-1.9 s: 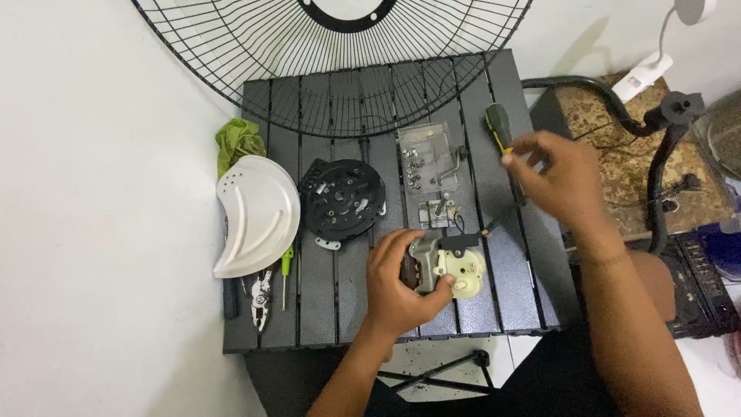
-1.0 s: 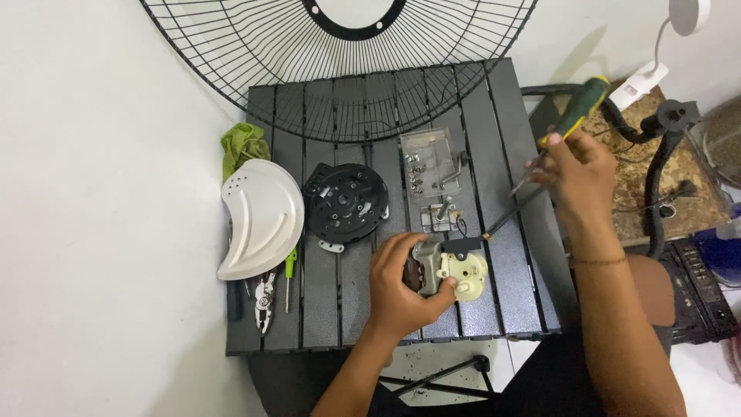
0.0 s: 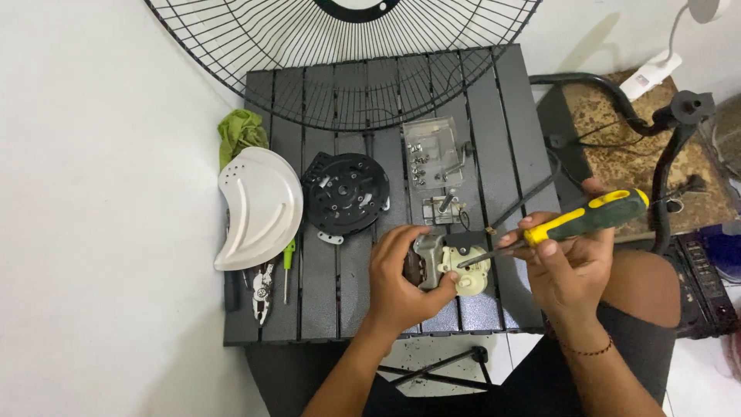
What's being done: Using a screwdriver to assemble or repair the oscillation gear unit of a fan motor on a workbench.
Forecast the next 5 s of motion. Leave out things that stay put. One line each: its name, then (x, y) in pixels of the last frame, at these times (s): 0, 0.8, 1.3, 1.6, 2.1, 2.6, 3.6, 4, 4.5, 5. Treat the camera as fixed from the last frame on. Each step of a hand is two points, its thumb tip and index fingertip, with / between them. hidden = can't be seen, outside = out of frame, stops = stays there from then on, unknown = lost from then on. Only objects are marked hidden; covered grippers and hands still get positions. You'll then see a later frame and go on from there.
green and yellow screwdriver: (553, 228) (542, 235) (532, 223) (529, 222) (544, 245) (545, 258) (546, 261) (543, 259) (542, 261) (541, 254)
right hand: (544, 244)/(582, 187) (526, 251)/(572, 194) (523, 235)/(555, 186) (520, 234)/(561, 184) (521, 269)/(636, 207) (612, 273)/(621, 223) (607, 273)/(614, 241) (609, 277)/(621, 223) (597, 268)/(611, 232) (583, 242)/(602, 226)

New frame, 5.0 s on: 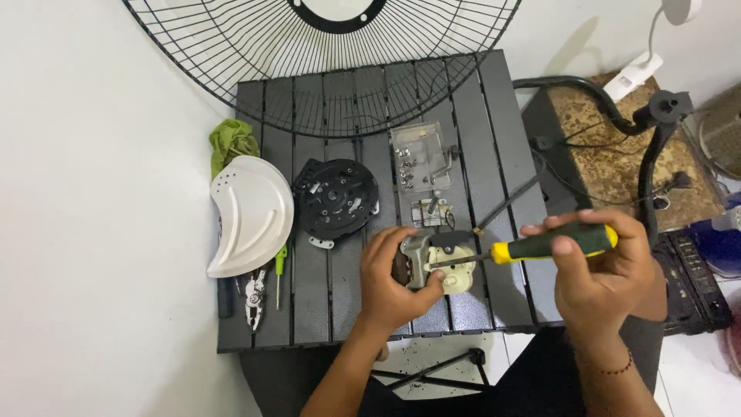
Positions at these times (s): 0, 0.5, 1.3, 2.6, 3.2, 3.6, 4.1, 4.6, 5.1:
right hand: (561, 236)/(579, 219) (598, 227)/(581, 214) (616, 273)/(591, 229) (591, 241)/(592, 216) (578, 231)/(587, 209) (587, 267)/(588, 212) (574, 272)/(585, 239) (591, 276)/(594, 220) (611, 278)/(589, 230)

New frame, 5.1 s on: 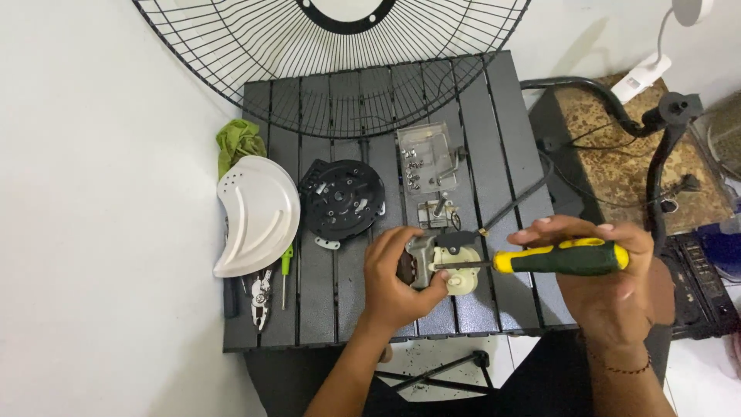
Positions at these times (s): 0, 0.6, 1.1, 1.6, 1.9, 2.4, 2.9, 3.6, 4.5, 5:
green and yellow screwdriver: (530, 261) (530, 255) (529, 252) (532, 253) (530, 243) (590, 231) (531, 260) (527, 259) (468, 394) (465, 350)
left hand: (442, 273)/(423, 234) (442, 269)/(423, 233) (442, 269)/(424, 232) (446, 270)/(427, 235) (444, 267)/(427, 233) (447, 278)/(428, 236) (461, 304)/(422, 233) (460, 298)/(422, 232) stops
right hand: (623, 282)/(600, 233) (567, 262)/(597, 235) (563, 259)/(593, 233) (600, 260)/(595, 230) (546, 253)/(585, 206) (591, 209)/(567, 191) (521, 270)/(511, 227) (514, 273)/(513, 232) (466, 406)/(458, 362) (454, 361)/(442, 350)

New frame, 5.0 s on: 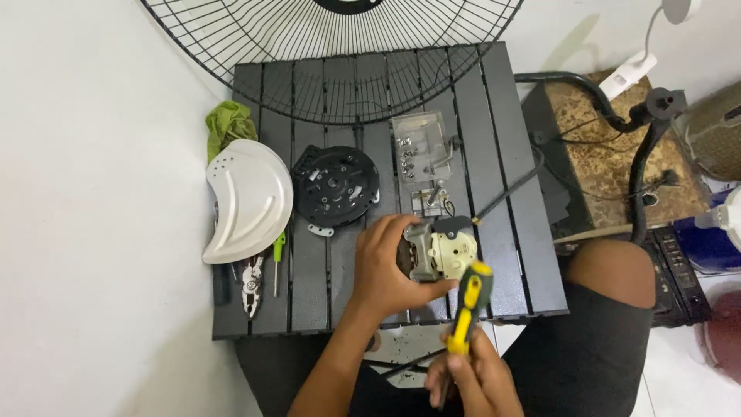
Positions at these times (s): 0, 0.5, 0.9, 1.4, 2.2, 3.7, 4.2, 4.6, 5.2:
green and yellow screwdriver: (460, 339) (466, 325) (483, 317) (482, 311) (521, 301) (530, 235) (525, 233) (530, 225) (525, 226)
left hand: (457, 284)/(420, 223) (457, 280)/(419, 223) (455, 279)/(419, 220) (453, 278)/(417, 221) (457, 283)/(422, 216) (434, 260)/(424, 223) stops
right hand: (448, 350)/(436, 340) (462, 337)/(445, 328) (476, 330)/(461, 327) (483, 325)/(463, 318) (517, 314)/(510, 292) (515, 241)/(523, 229) (496, 238)/(523, 224) (612, 202)/(565, 197) (612, 211)/(586, 217)

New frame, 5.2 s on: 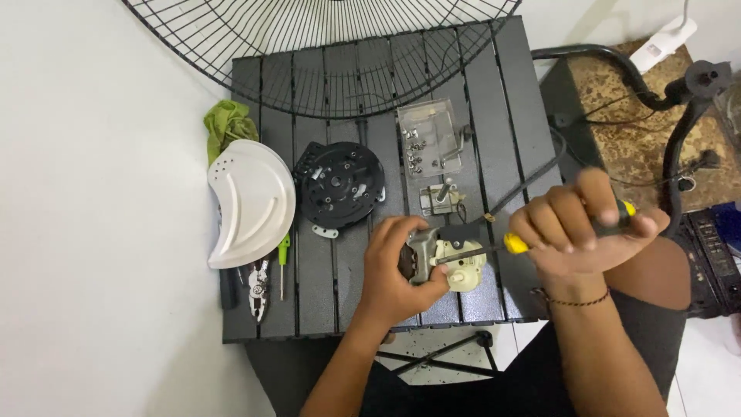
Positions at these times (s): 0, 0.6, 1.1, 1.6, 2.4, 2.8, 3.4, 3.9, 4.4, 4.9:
green and yellow screwdriver: (537, 236) (540, 239) (632, 248) (516, 266) (517, 267) (538, 262) (525, 260) (540, 260) (563, 252) (593, 242)
left hand: (440, 269)/(427, 231) (443, 267)/(427, 232) (443, 268)/(425, 232) (459, 280)/(437, 223) (471, 302)/(437, 217) (468, 294)/(438, 222) (472, 294)/(437, 223) (483, 297)/(454, 234) (485, 296)/(454, 236) (477, 297)/(445, 228)
right hand: (640, 222)/(609, 228) (643, 239)/(588, 198) (677, 202)/(675, 200) (471, 291)/(469, 237) (475, 291)/(471, 244) (491, 272)/(487, 233) (484, 266)/(481, 252) (501, 270)/(502, 261) unknown

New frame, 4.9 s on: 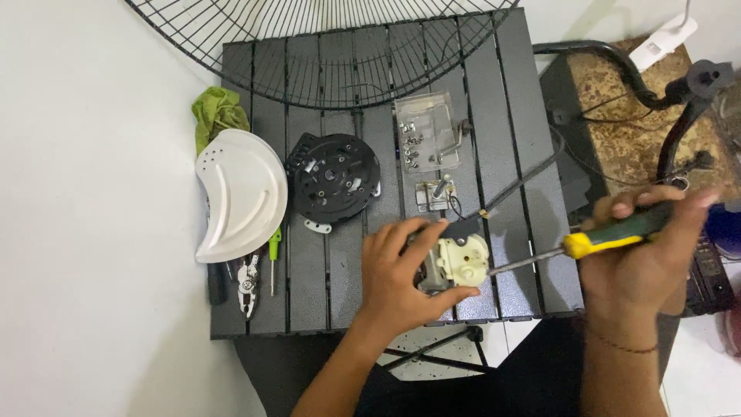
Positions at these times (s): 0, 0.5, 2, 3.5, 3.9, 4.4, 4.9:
green and yellow screwdriver: (596, 241) (554, 239) (541, 243) (557, 246) (555, 244) (542, 232) (524, 117)
right hand: (712, 199)/(652, 208) (657, 212)/(604, 213) (593, 247)/(594, 217) (676, 204)/(636, 252) (660, 185)/(631, 234) (649, 201)/(571, 196) (511, 102)/(514, 87)

